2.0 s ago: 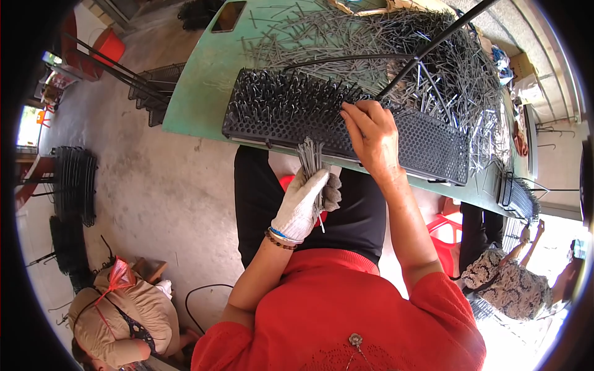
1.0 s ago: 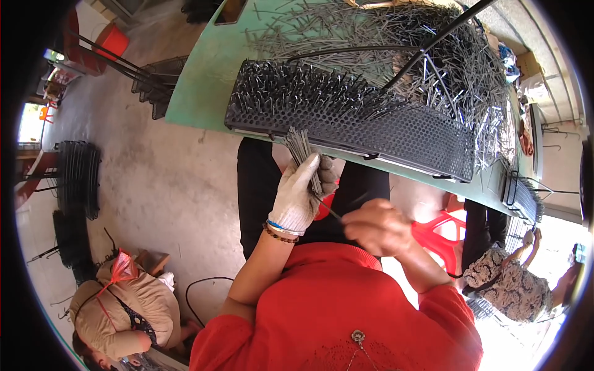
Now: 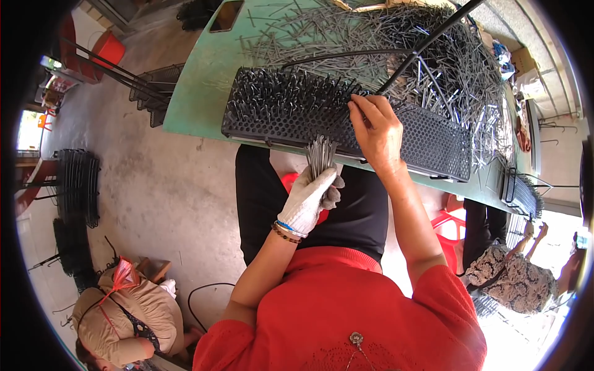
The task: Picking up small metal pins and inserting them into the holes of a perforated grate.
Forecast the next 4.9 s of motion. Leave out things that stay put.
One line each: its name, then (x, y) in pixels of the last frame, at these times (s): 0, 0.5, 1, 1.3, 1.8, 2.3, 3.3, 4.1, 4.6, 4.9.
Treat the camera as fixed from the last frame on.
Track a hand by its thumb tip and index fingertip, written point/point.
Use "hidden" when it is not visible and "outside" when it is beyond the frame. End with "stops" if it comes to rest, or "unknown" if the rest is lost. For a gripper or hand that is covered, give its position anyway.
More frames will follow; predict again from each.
bundle of thin metal pins: (320, 163) (323, 161) (323, 163) (316, 162) (324, 165) (331, 169) (325, 162) (325, 161) (313, 159) (309, 160)
thin metal pin: hidden hidden (350, 157) (371, 144) hidden hidden hidden hidden hidden hidden
thin metal pin: hidden hidden hidden hidden hidden (353, 167) (357, 111) hidden hidden hidden
thin metal pin: hidden hidden hidden hidden hidden hidden hidden hidden (338, 160) (332, 112)
left hand: (330, 171)/(332, 172) (329, 170)/(336, 171) (334, 172)/(338, 172) (326, 167)/(333, 166) (335, 178)/(340, 174) (341, 183)/(343, 182) (337, 176)/(339, 171) (335, 173)/(338, 172) (325, 167)/(332, 167) (321, 170)/(323, 170)
right hand: (354, 105)/(357, 97) (348, 135)/(353, 126) (362, 138)/(358, 142) (389, 147)/(389, 140) (348, 189)/(355, 176) (363, 151)/(359, 150) (367, 111)/(370, 104) (363, 118)/(365, 111) (345, 142)/(344, 143) (345, 100)/(345, 94)

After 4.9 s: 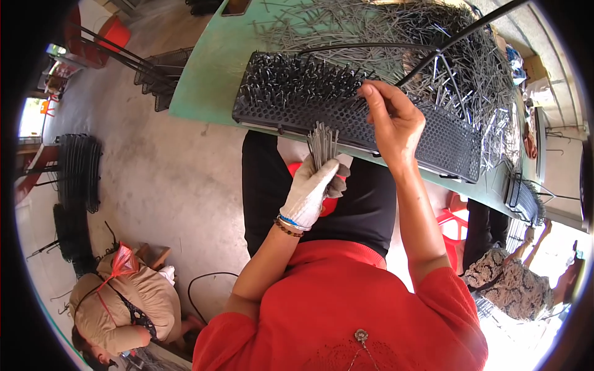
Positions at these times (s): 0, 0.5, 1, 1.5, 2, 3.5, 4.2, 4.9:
bundle of thin metal pins: (322, 150) (316, 152) (308, 152) (307, 150) (307, 151) (296, 150) (271, 149) (262, 150)
thin metal pin: (351, 103) (323, 94) hidden hidden hidden hidden hidden hidden
thin metal pin: hidden hidden hidden hidden hidden hidden (295, 123) (244, 97)
left hand: (334, 162)/(336, 161) (326, 163)/(329, 163) (319, 163)/(322, 162) (315, 161)/(321, 160) (315, 161)/(320, 162) (308, 160)/(313, 156) (282, 158)/(287, 152) (271, 156)/(278, 153)
right hand: (365, 91)/(365, 85) (339, 84)/(340, 79) (320, 94)/(322, 87) (320, 95)/(322, 88) (321, 95)/(323, 89) (303, 96)/(304, 87) (304, 101)/(304, 100) (254, 89)/(254, 80)

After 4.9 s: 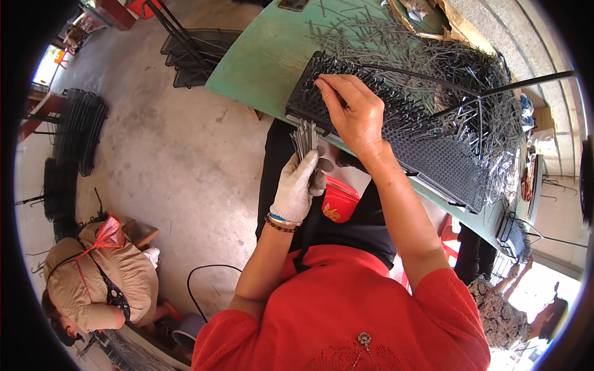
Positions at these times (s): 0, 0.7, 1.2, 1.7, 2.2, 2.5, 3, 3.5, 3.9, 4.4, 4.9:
thin metal pin: hidden hidden (319, 136) (330, 94) (320, 98) (317, 101) hidden hidden hidden hidden hidden
right hand: (323, 86)/(325, 77) (318, 102)/(318, 91) (324, 122)/(325, 118) (349, 81)/(350, 80) (334, 91)/(338, 86) (327, 100)/(330, 93) (329, 102)/(330, 93) (329, 102)/(331, 96) (327, 102)/(332, 97) (323, 101)/(330, 94) (334, 129)/(335, 126)

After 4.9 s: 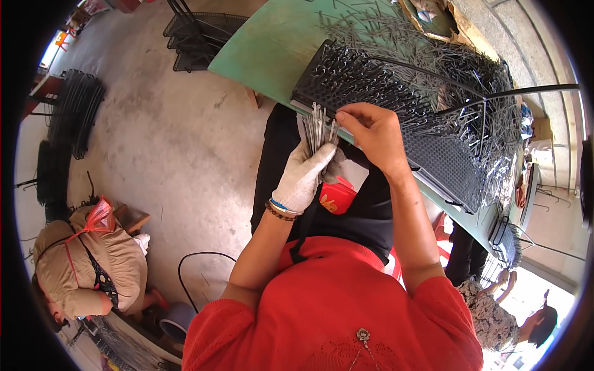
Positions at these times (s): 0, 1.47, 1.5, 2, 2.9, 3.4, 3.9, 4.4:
bundle of thin metal pins: (317, 133) (324, 136) (324, 136) (330, 139) (319, 138) (324, 138) stops
thin metal pin: hidden hidden hidden (338, 130) (351, 88) (348, 91) hidden hidden
left hand: (329, 146)/(334, 143) (335, 151)/(341, 147) (335, 150)/(341, 147) (339, 151)/(343, 152) (331, 150)/(335, 147) (332, 150)/(338, 147) stops
right hand: (341, 117)/(341, 114) (337, 112)/(339, 106) (339, 113)/(341, 108) (349, 122)/(348, 121) (366, 77)/(371, 74) (359, 78)/(366, 74) (354, 78)/(362, 75) (355, 79)/(362, 77)

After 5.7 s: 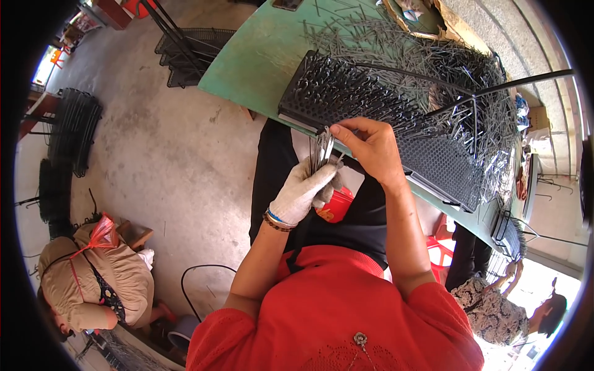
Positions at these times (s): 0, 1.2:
thin metal pin: (328, 143) (339, 106)
right hand: (336, 131)/(339, 127) (359, 97)/(363, 90)

